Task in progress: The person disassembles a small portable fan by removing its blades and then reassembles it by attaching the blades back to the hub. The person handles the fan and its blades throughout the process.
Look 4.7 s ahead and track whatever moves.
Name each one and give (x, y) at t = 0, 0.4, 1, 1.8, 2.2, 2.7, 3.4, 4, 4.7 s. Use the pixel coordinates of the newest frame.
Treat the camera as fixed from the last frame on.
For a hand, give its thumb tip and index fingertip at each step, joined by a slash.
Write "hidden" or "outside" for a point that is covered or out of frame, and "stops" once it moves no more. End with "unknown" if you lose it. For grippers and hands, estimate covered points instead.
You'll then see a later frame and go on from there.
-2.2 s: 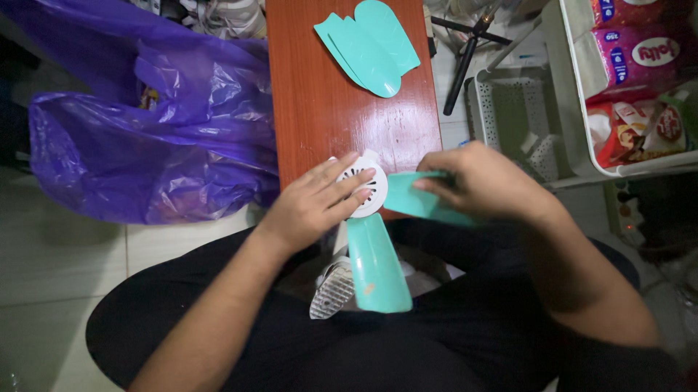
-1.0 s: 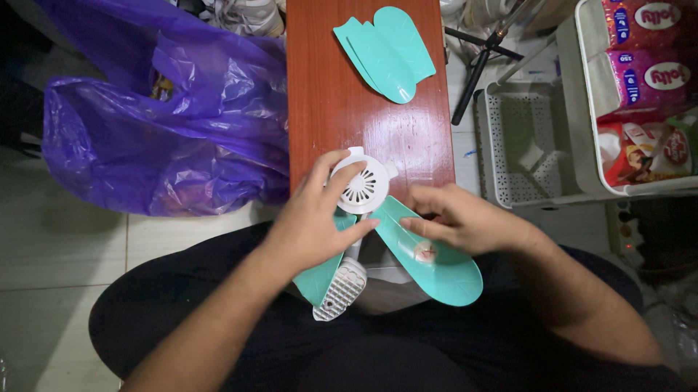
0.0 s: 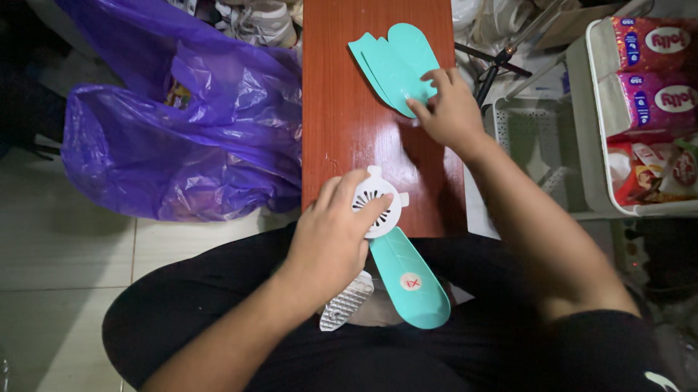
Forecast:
teal fan blade: (396, 76) (394, 73) (423, 105) (440, 171) (460, 130) (469, 156) (454, 173) (447, 195) (443, 200)
left hand: (363, 234)/(388, 198) (364, 232)/(393, 195) (358, 238)/(404, 207) (363, 234)/(393, 199) (360, 234)/(391, 197) (362, 234)/(390, 197) (358, 236)/(375, 195) (363, 234)/(381, 196) (362, 232)/(384, 196)
right hand: (410, 105)/(424, 80) (410, 99)/(423, 73) (430, 130)/(428, 110) (420, 173)/(440, 156) (438, 157)/(451, 116) (456, 147)/(442, 169) (447, 173)/(443, 165) (433, 202)/(439, 183) (428, 208)/(433, 185)

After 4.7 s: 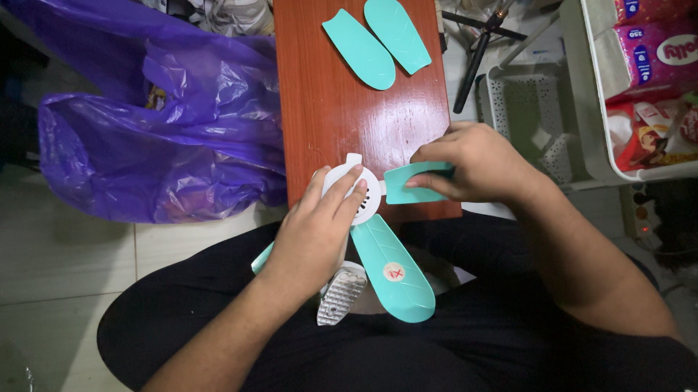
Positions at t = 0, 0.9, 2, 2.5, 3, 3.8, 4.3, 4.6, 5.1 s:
white clip fan with teal blades: (351, 194) (345, 190) (350, 186) (365, 185) (351, 192) (347, 186) (323, 188) (310, 189) (302, 193)
teal fan blade with round X sticker: (393, 270) (369, 275) (284, 198) (289, 194) (269, 216) (265, 217) (217, 236) (208, 246) (199, 263)
teal fan blade: (420, 183) (418, 194) (319, 284) (335, 280) (341, 289) (342, 282) (333, 280) (330, 282) (331, 275)
teal fan blade: (397, 35) (397, 35) (397, 35) (397, 35) (397, 35) (428, 28) (418, 87) (382, 116) (375, 138)
left hand: (345, 222)/(363, 183) (334, 212)/(361, 181) (334, 218)/(348, 202) (361, 219)/(350, 196) (370, 216)/(344, 173) (365, 210)/(341, 170) (344, 205)/(327, 160) (333, 206)/(318, 154) (322, 218)/(305, 160)
right hand: (412, 191)/(416, 167) (399, 193)/(404, 180) (387, 129)/(396, 128) (367, 185)/(356, 169) (388, 114)/(385, 99) (442, 64)/(460, 35) (404, 121)/(399, 106) (385, 135)/(380, 127) (377, 156)/(372, 142)

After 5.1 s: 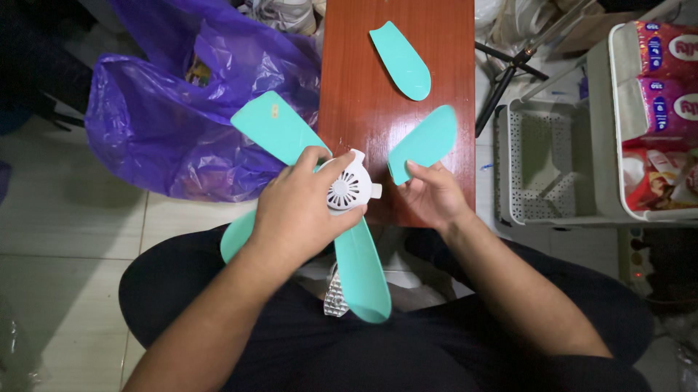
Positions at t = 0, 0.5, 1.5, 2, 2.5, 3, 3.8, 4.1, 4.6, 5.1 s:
white clip fan with teal blades: (345, 185) (343, 184) (339, 182) (341, 180) (341, 180) (351, 176) (360, 189) (360, 190) (355, 190) (361, 190)
teal fan blade with round X sticker: (239, 236) (239, 239) (239, 245) (240, 243) (241, 242) (259, 214) (269, 169) (268, 157) (263, 160) (270, 162)
teal fan blade: (361, 268) (364, 266) (371, 263) (370, 264) (368, 264) (359, 268) (313, 273) (302, 275) (298, 275) (305, 275)
teal fan blade: (423, 144) (444, 204) (436, 170) (435, 175) (430, 181) (445, 199) (420, 251) (408, 253) (406, 256) (415, 258)
teal fan blade: (400, 62) (400, 62) (400, 62) (400, 62) (400, 62) (400, 62) (405, 66) (404, 61) (442, 124) (440, 169)
right hand: (412, 164)/(409, 150) (421, 194)/(424, 179) (401, 183)/(402, 169) (395, 186)/(396, 173) (387, 188)/(388, 176) (387, 201)/(385, 186) (412, 95)/(421, 72) (408, 92)/(421, 69) (437, 143)/(443, 130) (434, 168)/(426, 146)

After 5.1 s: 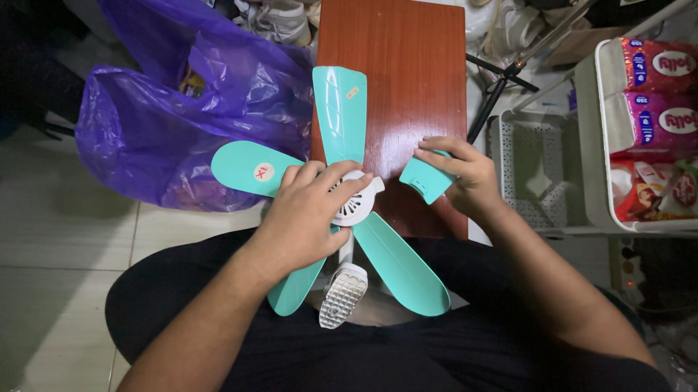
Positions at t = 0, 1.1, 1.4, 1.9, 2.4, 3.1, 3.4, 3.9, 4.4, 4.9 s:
white clip fan with teal blades: (350, 197) (353, 195) (355, 194) (354, 198) (359, 197) (365, 199) (375, 207) (409, 190) (452, 99) (458, 45)
teal fan blade with round X sticker: (258, 170) (269, 146) (273, 143) (273, 142) (276, 140) (288, 129) (316, 125) (360, 68) outside outside
teal fan blade: (294, 283) (280, 280) (280, 279) hidden hidden (248, 238) (256, 235) (303, 205) (254, 64) outside
teal fan blade: (401, 266) (387, 270) (386, 271) (380, 273) (383, 274) (379, 278) (370, 289) (382, 284) (381, 244) (388, 117)
teal fan blade: (429, 175) (436, 189) (435, 191) (432, 195) (435, 196) (433, 210) (461, 245) (526, 271) (543, 231) (482, 165)
left hand: (345, 233)/(369, 178) (344, 224)/(374, 184) (345, 225)/(376, 185) (350, 224)/(377, 193) (354, 222)/(375, 205) (357, 223)/(359, 215) (377, 229)/(382, 217) (203, 146)/(208, 143) (308, 129)/(322, 124) (363, 146)/(366, 141)
right hand: (424, 174)/(415, 153) (437, 195)/(428, 171) (438, 198)/(426, 172) (433, 201)/(419, 177) (426, 204)/(412, 181) (420, 222)/(405, 190) (399, 228)/(385, 211) (440, 222)/(430, 206) (469, 156)/(448, 136) (465, 98)/(452, 76)

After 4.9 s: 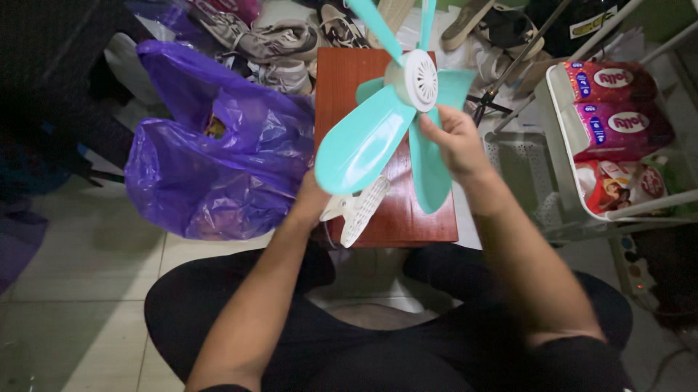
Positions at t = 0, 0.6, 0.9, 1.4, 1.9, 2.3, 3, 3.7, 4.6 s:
white clip fan with teal blades: (412, 81) (431, 121) (429, 129) (398, 117) (450, 106) (450, 104) (432, 112) (451, 135) (408, 106)
teal fan blade with round X sticker: (428, 20) (393, 66) (390, 74) (342, 79) hidden hidden (515, 49) (512, 109) (487, 50)
teal fan blade: (374, 24) (479, 53) (479, 63) (418, 55) hidden hidden (411, 50) (440, 63) (415, 58)
teal fan blade: (364, 142) (513, 135) (503, 147) (465, 112) hidden hidden (354, 127) (366, 113) (357, 115)
teal fan blade: (429, 163) (435, 187) (429, 192) (414, 179) hidden hidden (397, 205) (409, 210) (359, 175)
left hand: (347, 168)/(350, 164) (371, 192)/(369, 172) (371, 199)/(371, 177) (364, 194)/(362, 173) (388, 210)/(395, 195) (416, 243)/(410, 211) (413, 229)/(404, 208) (421, 236)/(419, 210) (393, 200)/(400, 183)
right hand: (421, 119)/(409, 104) (434, 149)/(426, 154) (428, 155)/(420, 161) (410, 161)/(411, 139) (475, 156)/(421, 123) (497, 141)/(439, 137) (460, 137)/(422, 126) (421, 160)/(414, 150) (429, 135)/(413, 128)

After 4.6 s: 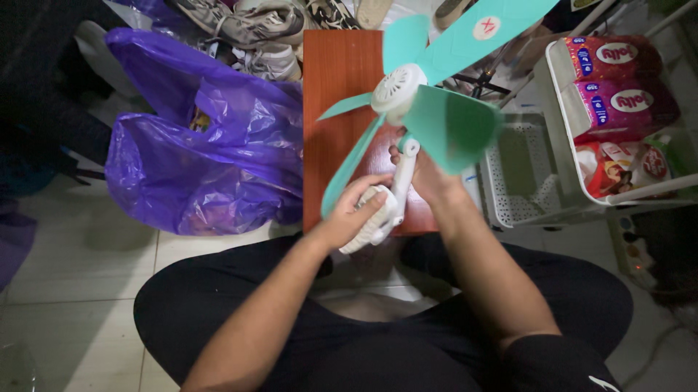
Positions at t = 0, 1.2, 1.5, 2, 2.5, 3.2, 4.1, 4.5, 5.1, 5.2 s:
white clip fan with teal blades: (400, 94) (366, 142) (378, 160) (374, 157) (364, 168) (354, 194) (354, 187) (345, 182) (330, 174) (327, 173)
teal fan blade with round X sticker: (483, 30) (354, 62) (391, 83) (412, 68) (399, 76) (378, 116) (379, 114) (368, 110) (350, 100) (349, 100)
teal fan blade: (406, 41) (439, 101) (458, 142) (463, 151) (444, 165) (420, 197) (418, 191) (421, 193) (402, 188) (405, 176)
teal fan blade: (347, 106) (413, 189) (409, 216) (398, 215) (383, 235) (363, 263) (364, 255) (356, 251) (350, 244) (348, 243)
teal fan blade: (351, 169) (344, 208) (340, 216) (330, 185) (286, 199) (257, 225) (261, 220) (252, 218) (242, 220) (240, 220)
left hand: (387, 195)/(394, 175) (347, 204)/(340, 180) (343, 214)/(345, 187) (338, 188)/(348, 162) (389, 182)/(368, 153) (369, 195)/(363, 186) (358, 198)/(361, 173) (359, 189)/(353, 167) (345, 182)/(338, 162) (342, 181)/(334, 164)
right hand: (423, 124)/(406, 117) (424, 146)/(401, 122) (416, 171)/(401, 143) (416, 172)/(406, 141) (397, 187)/(392, 149) (366, 205)/(372, 183) (369, 205)/(369, 178) (378, 211)/(378, 189) (385, 165)/(384, 145) (400, 148)/(401, 130)

